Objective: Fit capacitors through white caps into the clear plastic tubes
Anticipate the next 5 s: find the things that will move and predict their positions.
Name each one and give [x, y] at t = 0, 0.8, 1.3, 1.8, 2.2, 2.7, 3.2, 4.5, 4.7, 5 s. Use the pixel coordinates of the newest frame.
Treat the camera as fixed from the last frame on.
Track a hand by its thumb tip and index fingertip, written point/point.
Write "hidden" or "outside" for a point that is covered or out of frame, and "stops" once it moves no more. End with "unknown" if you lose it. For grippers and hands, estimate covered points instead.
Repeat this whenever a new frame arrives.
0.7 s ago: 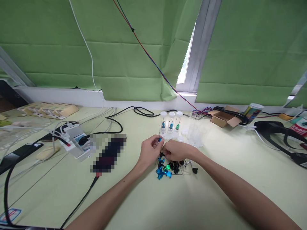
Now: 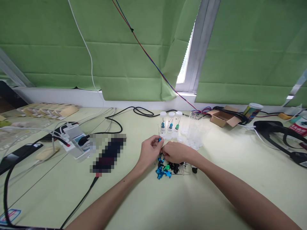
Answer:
blue capacitor-like part with metal lead: [159, 140] [160, 140] [158, 139] [162, 141] [167, 144] [171, 150] [171, 150] [171, 153] stops
left hand: [165, 140]/[163, 142] [164, 141]/[164, 142] [163, 139]/[162, 141] [167, 141]/[166, 142] [174, 144]/[171, 146] [172, 142]/[175, 149] [173, 143]/[174, 150] [173, 144]/[172, 155] stops
right hand: [167, 156]/[170, 159] [168, 155]/[168, 157] [170, 152]/[173, 152] [172, 142]/[173, 146] [176, 146]/[176, 151] [176, 148]/[176, 153] [176, 149]/[173, 152] [176, 150]/[175, 156] [180, 150]/[176, 156] [180, 150]/[175, 156]

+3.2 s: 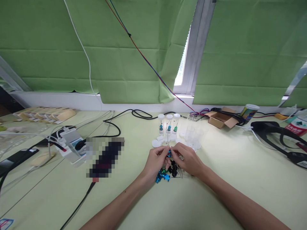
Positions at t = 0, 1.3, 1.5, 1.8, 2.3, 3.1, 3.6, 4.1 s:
left hand: [172, 146]/[173, 153] [171, 146]/[171, 158] stops

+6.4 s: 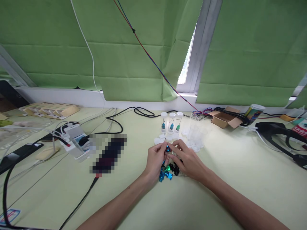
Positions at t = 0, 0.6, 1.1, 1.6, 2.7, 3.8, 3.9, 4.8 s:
right hand: [171, 155]/[165, 145] [172, 155]/[166, 143] [171, 155]/[167, 143] [176, 149]/[171, 141] [176, 154]/[172, 158] [176, 155]/[176, 159] [175, 154]/[175, 158] [173, 155]/[175, 157]

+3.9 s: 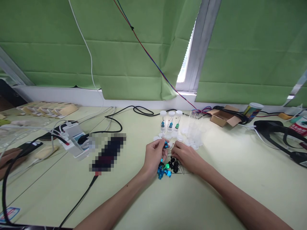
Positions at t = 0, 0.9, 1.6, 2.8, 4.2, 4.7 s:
thin metal hex key: hidden [171, 150] [174, 146] [173, 143] [180, 140] [174, 144]
right hand: [174, 153]/[175, 156] [172, 154]/[174, 156] [177, 144]/[176, 147] [176, 147]/[171, 140] [186, 141]/[181, 144] [179, 145]/[175, 148]

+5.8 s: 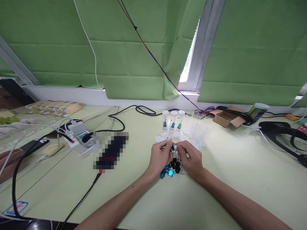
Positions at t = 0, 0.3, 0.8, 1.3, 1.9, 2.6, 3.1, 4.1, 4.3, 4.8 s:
left hand: [174, 140]/[175, 149] [174, 140]/[175, 149] [173, 141]/[175, 151] [174, 141]/[178, 146] [179, 146]/[179, 143] [179, 147]/[180, 143] [179, 147]/[180, 145] stops
right hand: [181, 146]/[175, 149] [180, 147]/[175, 149] [180, 148]/[174, 149] [183, 145]/[178, 147] [188, 142]/[184, 145] [188, 143]/[184, 145] [188, 143]/[184, 146] stops

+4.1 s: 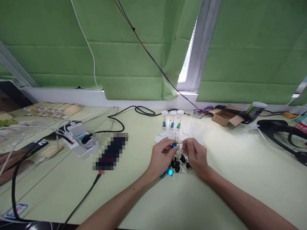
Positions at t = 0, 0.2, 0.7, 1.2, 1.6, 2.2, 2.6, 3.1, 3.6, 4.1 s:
right hand: [189, 142]/[184, 145] [189, 141]/[183, 145] [187, 140]/[183, 147] [187, 140]/[183, 148] [186, 139]/[187, 151] [186, 139]/[190, 151] [187, 140]/[188, 153] [187, 138]/[189, 151] [186, 138]/[190, 151] [185, 139]/[192, 150]

